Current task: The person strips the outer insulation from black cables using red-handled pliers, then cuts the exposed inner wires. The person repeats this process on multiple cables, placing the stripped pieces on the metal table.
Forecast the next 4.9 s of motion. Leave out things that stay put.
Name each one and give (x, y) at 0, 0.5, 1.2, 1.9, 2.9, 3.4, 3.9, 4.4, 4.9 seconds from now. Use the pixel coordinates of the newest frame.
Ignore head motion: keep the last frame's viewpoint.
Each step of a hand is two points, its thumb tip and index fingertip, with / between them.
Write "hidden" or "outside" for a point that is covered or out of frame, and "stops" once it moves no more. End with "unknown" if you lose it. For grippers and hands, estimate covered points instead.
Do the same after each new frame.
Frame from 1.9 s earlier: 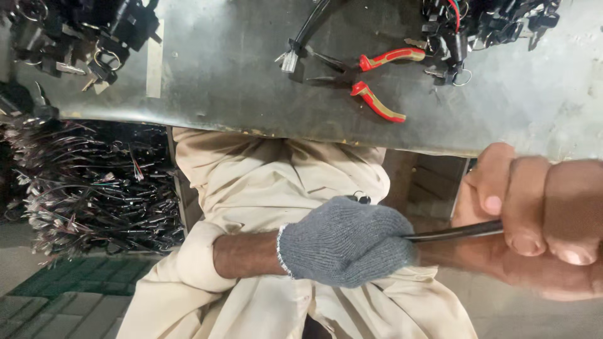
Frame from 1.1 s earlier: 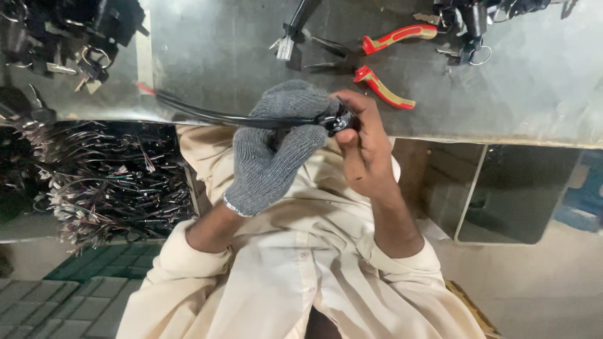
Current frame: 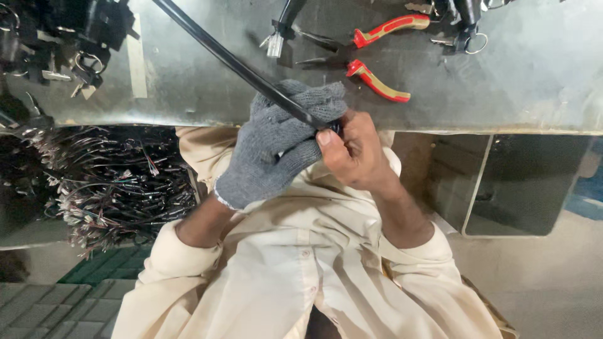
red-handled pliers: (361, 55) (361, 55) (434, 56) (336, 111) (331, 131) (325, 96) (349, 48) stops
black cable with key switch: (264, 88) (278, 69) (349, 56) (336, 79) (352, 71) (320, 54) hidden hidden hidden
black cable with key switch: hidden hidden hidden hidden hidden hidden hidden (509, 121) (283, 88)
left hand: (329, 154)/(338, 113) (310, 133)/(314, 121) (295, 131)/(307, 98) (307, 175)/(282, 85) (305, 159)/(288, 87) (272, 115)/(249, 62) (247, 80)/(197, 14) (340, 110)/(366, 95) (240, 85)/(262, 68)
right hand: (324, 141)/(312, 120) (322, 142)/(326, 110) (378, 78)/(369, 58) (308, 114)/(319, 96) (305, 123)/(326, 114) (311, 105)/(326, 77) unknown

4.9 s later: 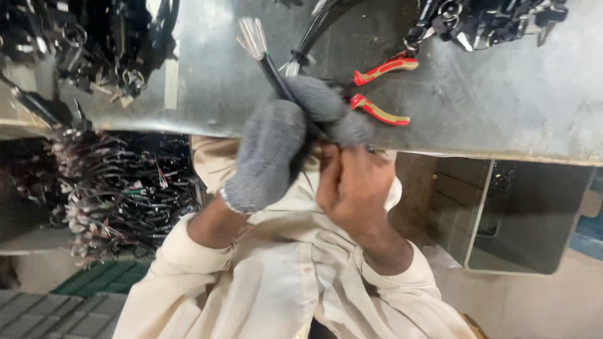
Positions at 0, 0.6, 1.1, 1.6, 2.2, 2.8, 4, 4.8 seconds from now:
red-handled pliers: (363, 90) (363, 90) (363, 90) (363, 90) (363, 90) (363, 90) (406, 91) (361, 146)
black cable with key switch: (306, 121) (421, 197) (305, 121) (273, 109) (281, 103) (274, 110) (341, 103) (357, 121)
left hand: (272, 116)/(291, 103) (378, 217)/(378, 201) (312, 136)/(311, 109) (332, 161)/(320, 115) (322, 150)/(310, 118) (329, 167)/(343, 130) (324, 163)/(331, 135) (335, 192)/(320, 112)
right hand: (322, 146)/(331, 136) (569, 228)/(550, 203) (337, 156)/(325, 133) (337, 155)/(342, 130) (333, 158)/(323, 135) (322, 156)/(328, 147) (370, 121)/(391, 96) (330, 143)/(349, 122)

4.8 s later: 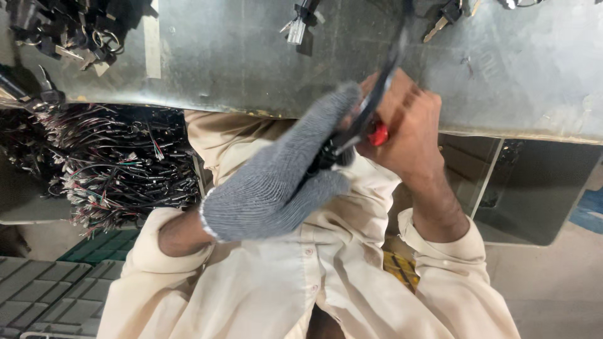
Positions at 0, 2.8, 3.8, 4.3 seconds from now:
red-handled pliers: (374, 124) (372, 44) stops
black cable with key switch: hidden hidden (484, 146) (323, 78)
left hand: (346, 178)/(332, 86) outside (351, 162)/(367, 94) (332, 107)/(359, 98)

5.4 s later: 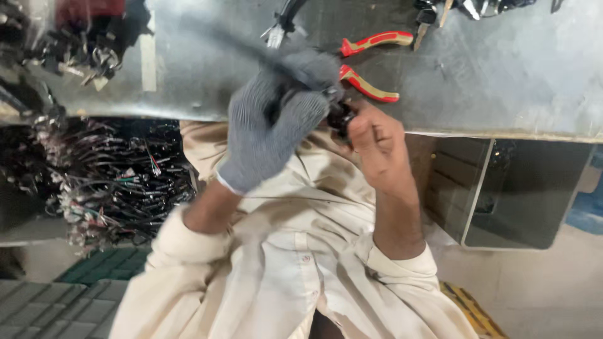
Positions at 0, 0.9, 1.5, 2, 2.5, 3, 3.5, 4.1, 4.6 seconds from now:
red-handled pliers: (351, 61) (351, 61) (351, 61) (351, 61) (351, 62) (378, 108) (337, 125) (336, 138) (330, 137)
black cable with key switch: (287, 73) (247, 109) (269, 81) (261, 90) (269, 58) (351, 92) (345, 97) (334, 91) (348, 100)
left hand: (324, 100)/(320, 75) (322, 142)/(298, 83) (323, 158)/(329, 117) (314, 150)/(317, 144) (270, 105)/(266, 69) (288, 134)/(315, 95) (297, 163)/(292, 92) (300, 152)/(290, 113) (306, 177)/(305, 108)
right hand: (359, 127)/(343, 120) (324, 143)/(332, 118) (323, 143)/(316, 146) (321, 160)/(304, 135) (318, 91)/(357, 36) (349, 121)/(344, 89) (316, 125)/(326, 108) (326, 136)/(341, 119) (305, 133)/(327, 126)

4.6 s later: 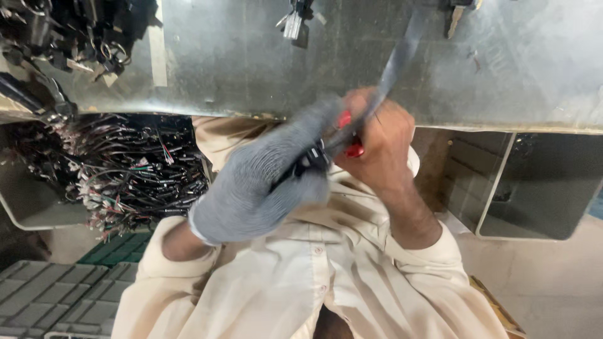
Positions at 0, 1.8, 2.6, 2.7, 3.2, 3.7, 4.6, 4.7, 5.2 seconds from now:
red-handled pliers: (351, 135) (377, 40) stops
black cable with key switch: hidden (541, 76) (299, 164) (309, 135) (412, 187) (322, 54) (253, 109) (255, 107) (273, 85)
left hand: (327, 179)/(329, 108) (341, 161)/(323, 110) (287, 130)/(307, 119) (312, 125)/(318, 119) (381, 209)/(388, 203) (299, 98)/(324, 78) (340, 145)/(328, 91) (335, 139)/(332, 99) (357, 155)/(371, 110)
right hand: (323, 128)/(346, 120) outside (316, 180)/(325, 179) (329, 159)/(331, 156) outside/(560, 179) (381, 103)/(366, 52) (354, 136)/(353, 109) (353, 132)/(350, 108) (351, 138)/(349, 129)

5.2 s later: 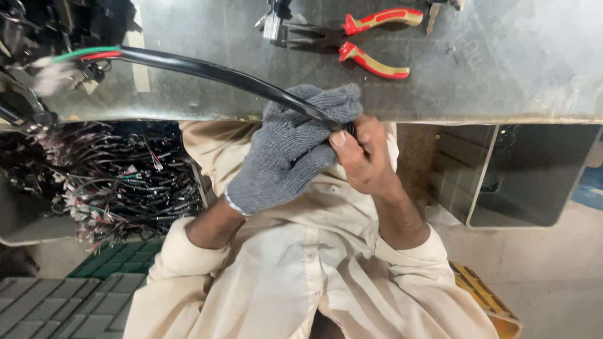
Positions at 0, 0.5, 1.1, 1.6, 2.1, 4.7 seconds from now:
red-handled pliers: (353, 39) (353, 39) (358, 47) (354, 116) (347, 122) (362, 44)
black cable with key switch: (254, 87) (275, 74) (309, 57) (371, 93) (335, 82) hidden
left hand: (340, 153)/(351, 108) (324, 149)/(328, 143) (297, 126)/(303, 103) (319, 147)/(318, 92) (324, 161)/(293, 91) (365, 143)/(353, 69)
right hand: (336, 136)/(333, 128) (334, 154)/(311, 139) (337, 71)/(373, 24) (349, 123)/(348, 102) (322, 126)/(338, 102) outside/(446, 3)

